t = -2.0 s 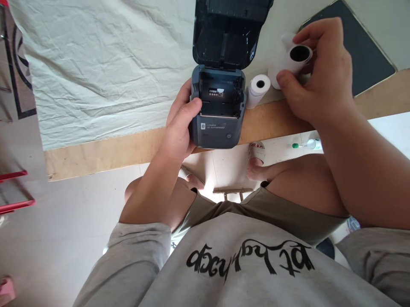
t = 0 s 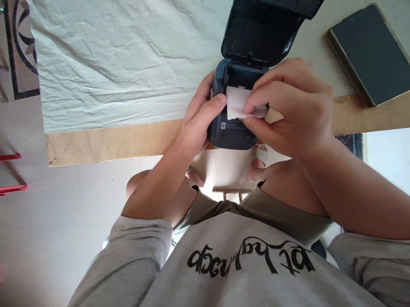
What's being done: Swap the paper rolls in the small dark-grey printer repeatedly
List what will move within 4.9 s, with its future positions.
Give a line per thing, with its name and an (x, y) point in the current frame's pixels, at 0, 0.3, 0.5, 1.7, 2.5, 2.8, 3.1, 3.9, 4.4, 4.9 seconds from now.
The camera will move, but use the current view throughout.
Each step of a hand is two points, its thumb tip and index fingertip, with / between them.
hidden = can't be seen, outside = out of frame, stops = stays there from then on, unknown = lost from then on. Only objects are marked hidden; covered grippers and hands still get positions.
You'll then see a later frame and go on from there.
small dark-grey printer: (236, 102) (240, 102) (242, 102) (240, 101) (242, 100) (242, 97) (238, 97) (238, 97) (241, 97) (238, 96)
white paper roll with wide black core: (242, 101) (244, 105) (244, 106) (238, 126) (240, 126) (241, 120) (234, 120) (232, 120) (235, 122) (240, 89)
left hand: (222, 91)/(236, 80) (233, 117)/(232, 73) (229, 129)/(231, 73) (238, 107)/(233, 84) (219, 96)/(236, 71) (212, 76)/(229, 71) (202, 76)/(226, 82) (194, 70)/(217, 93) (209, 71)/(240, 79) (212, 72)/(231, 79)
right hand: (247, 108)/(245, 115) (288, 91)/(291, 75) unknown

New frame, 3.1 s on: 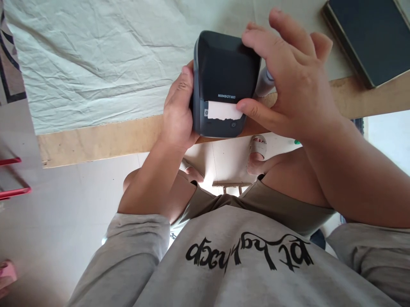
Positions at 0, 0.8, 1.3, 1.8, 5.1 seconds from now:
white paper roll with wide black core: (224, 111) (223, 110) (226, 112) (228, 77) (319, 37)
white paper roll with narrow core: (265, 82) (265, 82) (265, 82) (265, 82) (271, 91)
left hand: (184, 63)/(212, 69) (175, 56)/(204, 82) (191, 57)/(225, 64) (195, 57)/(215, 64) (195, 49)/(223, 65)
right hand: (235, 106)/(235, 42) (235, 112)/(239, 48) (238, 104)/(244, 42) (274, 27)/(262, 26) (267, 106)/(260, 81)

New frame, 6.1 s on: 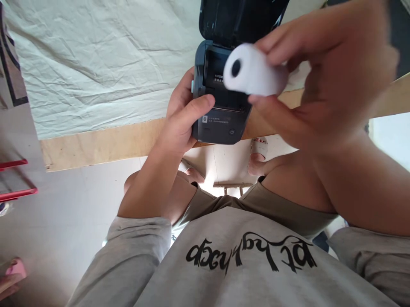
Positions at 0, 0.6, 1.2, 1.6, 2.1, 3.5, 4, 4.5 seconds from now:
small dark-grey printer: (222, 92) (221, 97) (226, 95) (227, 95) (224, 96) (226, 92) (231, 103) (222, 94)
white paper roll with narrow core: (254, 72) (230, 92) (228, 102) (228, 125) (224, 125) (228, 94) (233, 106) (244, 97)
left hand: (210, 91)/(216, 75) (196, 97)/(210, 62) (216, 124)/(209, 48) (216, 117)/(218, 54) (211, 97)/(215, 71) (207, 78)/(219, 66) (213, 92)/(231, 84) (201, 81)/(212, 64)
right hand: (253, 98)/(247, 78) (243, 91)/(243, 98) (281, 59)/outside (248, 85)/(245, 49) (231, 104)/(233, 58) (300, 21)/(296, 5) (240, 105)/(241, 95) unknown

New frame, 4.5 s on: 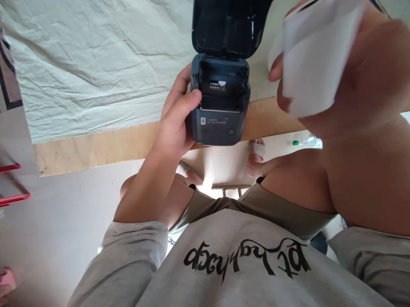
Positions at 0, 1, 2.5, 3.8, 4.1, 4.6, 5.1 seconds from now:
white paper roll with wide black core: (308, 37) (308, 37) (307, 53) (241, 74) (224, 78) (218, 103) (227, 123)
white paper roll with narrow core: (242, 99) (266, 79) stops
left hand: (198, 85)/(209, 68) (202, 79)/(212, 68) (204, 82)/(212, 67) (203, 87)/(211, 68) (200, 91)/(207, 65) (215, 114)/(207, 63) (213, 117)/(195, 49)

